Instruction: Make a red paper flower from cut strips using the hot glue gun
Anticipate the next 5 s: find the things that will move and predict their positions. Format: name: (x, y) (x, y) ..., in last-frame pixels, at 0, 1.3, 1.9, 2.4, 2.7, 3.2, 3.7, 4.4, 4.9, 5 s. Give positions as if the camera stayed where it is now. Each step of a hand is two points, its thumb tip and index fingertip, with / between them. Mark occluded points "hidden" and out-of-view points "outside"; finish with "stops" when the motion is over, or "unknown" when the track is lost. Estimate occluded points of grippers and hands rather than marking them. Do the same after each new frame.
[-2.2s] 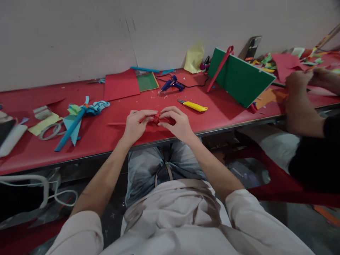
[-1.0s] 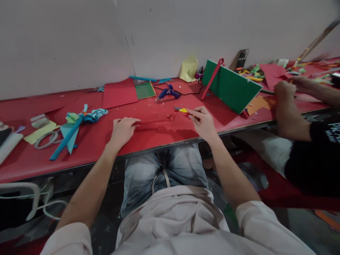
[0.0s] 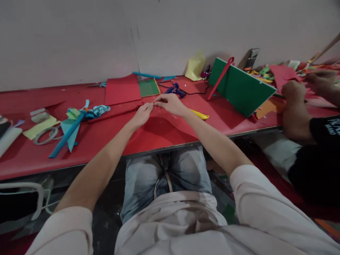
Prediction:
blue hot glue gun: (175, 89) (174, 85) (173, 95) (171, 95) (172, 94) (173, 94) (174, 95) (174, 95) (181, 88) (182, 87)
right hand: (153, 104)/(152, 103) (176, 93)/(178, 93) (175, 103)/(176, 98) stops

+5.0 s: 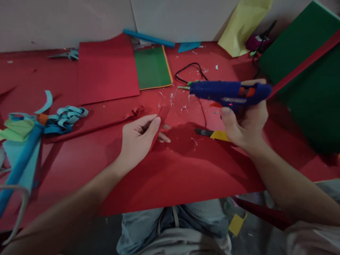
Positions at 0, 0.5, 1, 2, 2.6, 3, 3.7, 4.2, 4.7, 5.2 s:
red paper flower with rolled stem: (99, 128) (99, 128) (99, 128) (99, 128) (97, 129) (130, 130) (123, 132) (123, 127) (126, 126) (127, 126)
red paper strip: (159, 125) (159, 129) (159, 135) (177, 123) (194, 110) (211, 111) (217, 98) (210, 106) (199, 114) (193, 116)
blue hot glue gun: (229, 92) (208, 96) (205, 96) stops
left hand: (164, 117)/(165, 122) (164, 116)/(161, 119) (157, 117)/(152, 123) (171, 121)/(160, 125) (138, 114)/(139, 105) (156, 119)/(153, 107) (168, 129)/(165, 118) (153, 113)/(154, 102) (156, 117)/(154, 102) (156, 121)/(156, 103)
right hand: (220, 110)/(224, 96) (221, 96)/(228, 89) (168, 143)/(163, 144) (181, 122)/(194, 110) (203, 108)/(214, 104) (224, 114)/(244, 108) (242, 106)/(254, 107) (224, 110)/(245, 118) (211, 121)/(236, 118) (203, 127)/(230, 123)

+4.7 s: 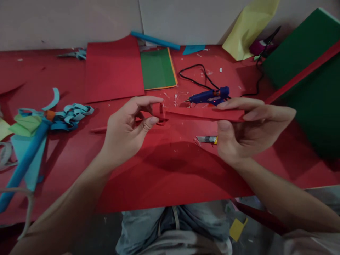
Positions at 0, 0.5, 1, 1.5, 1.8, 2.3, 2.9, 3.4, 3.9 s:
red paper flower with rolled stem: (133, 124) (133, 124) (139, 125) (138, 125) (136, 125) (138, 127) (141, 129) (139, 134) (139, 131)
red paper strip: (205, 113) (198, 116) (191, 116) (179, 117) (178, 120) (182, 120) (177, 118) (167, 120) (169, 119)
left hand: (162, 116)/(161, 101) (163, 120)/(162, 102) (171, 128)/(160, 99) (172, 123)/(157, 103) (165, 117)/(156, 111) (174, 121)/(162, 119) (170, 119)/(163, 116) (160, 115)/(163, 132) (161, 114)/(159, 116)
right hand: (217, 121)/(241, 119) (209, 126)/(235, 123) (205, 124)/(227, 126) (193, 127)/(213, 126) (190, 128)/(207, 128) (190, 130)/(209, 121) (183, 123)/(187, 116) (181, 122)/(170, 123) (179, 119)/(180, 119)

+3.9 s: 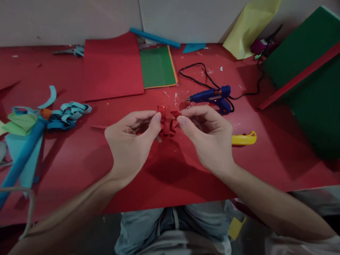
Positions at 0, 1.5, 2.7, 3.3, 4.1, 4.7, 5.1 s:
red paper flower with rolled stem: (138, 131) (144, 131) (143, 131) (166, 130) (138, 126) (141, 128) (139, 129)
red paper strip: (169, 118) (173, 129) (173, 134) (174, 125) (169, 116) (172, 120) (170, 120)
left hand: (160, 114)/(159, 116) (163, 121)/(179, 121) (167, 138)/(166, 135) (162, 130)/(160, 125) (170, 126)/(164, 131) (167, 130)/(166, 132) (167, 129)/(165, 131)
right hand: (179, 119)/(180, 118) (171, 130)/(194, 123) (173, 134)/(192, 126) (174, 126)/(194, 121) (172, 130)/(180, 122) (173, 127)/(176, 130) (171, 128)/(176, 131)

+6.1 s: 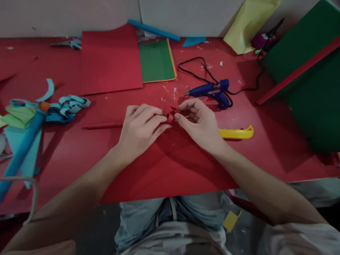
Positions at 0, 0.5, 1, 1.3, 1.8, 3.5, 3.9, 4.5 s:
red paper strip: (171, 113) (168, 115) (167, 115) (160, 107) (161, 109) (165, 112) (164, 111) (170, 111)
blue hot glue gun: (210, 90) (210, 90) (210, 90) (209, 90) (233, 105) (215, 93) (209, 92) (209, 92)
left hand: (169, 123)/(164, 122) (164, 115)/(164, 106) (164, 118)/(165, 109) (161, 106)/(159, 104) (164, 108)/(157, 108) (165, 114)/(162, 106) (165, 114)/(161, 105) (171, 126)/(167, 114)
right hand: (173, 115)/(180, 110) (175, 123)/(170, 122) (179, 121)/(179, 115) (211, 100)/(219, 91) (214, 119)/(228, 123) (217, 101)/(218, 99) (225, 100)/(234, 94) (168, 120)/(176, 111)

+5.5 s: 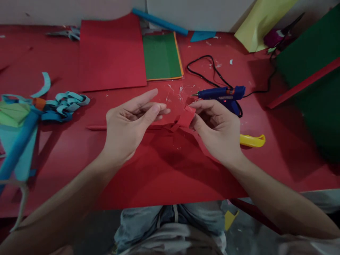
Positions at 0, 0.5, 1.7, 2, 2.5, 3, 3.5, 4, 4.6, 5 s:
red paper flower with rolled stem: (146, 127) (144, 127) (142, 128) (145, 129) (146, 130) (144, 129) (144, 131) (144, 131) (132, 130) (134, 134)
red paper strip: (186, 117) (187, 117) (187, 122) (186, 121) (185, 122) (183, 123) (181, 127) (183, 122) (176, 126) (178, 131)
yellow utility knife: (244, 140) (244, 140) (244, 140) (244, 140) (244, 140) (244, 140) (244, 140) (244, 140) (235, 139) (328, 81)
right hand: (187, 113)/(187, 108) (186, 115)/(188, 110) (186, 117)/(188, 112) (186, 117)/(186, 111) (185, 119)/(185, 113) (186, 122)/(184, 115) (185, 126)/(183, 122) (184, 118)/(190, 119) (227, 141)/(227, 134) unknown

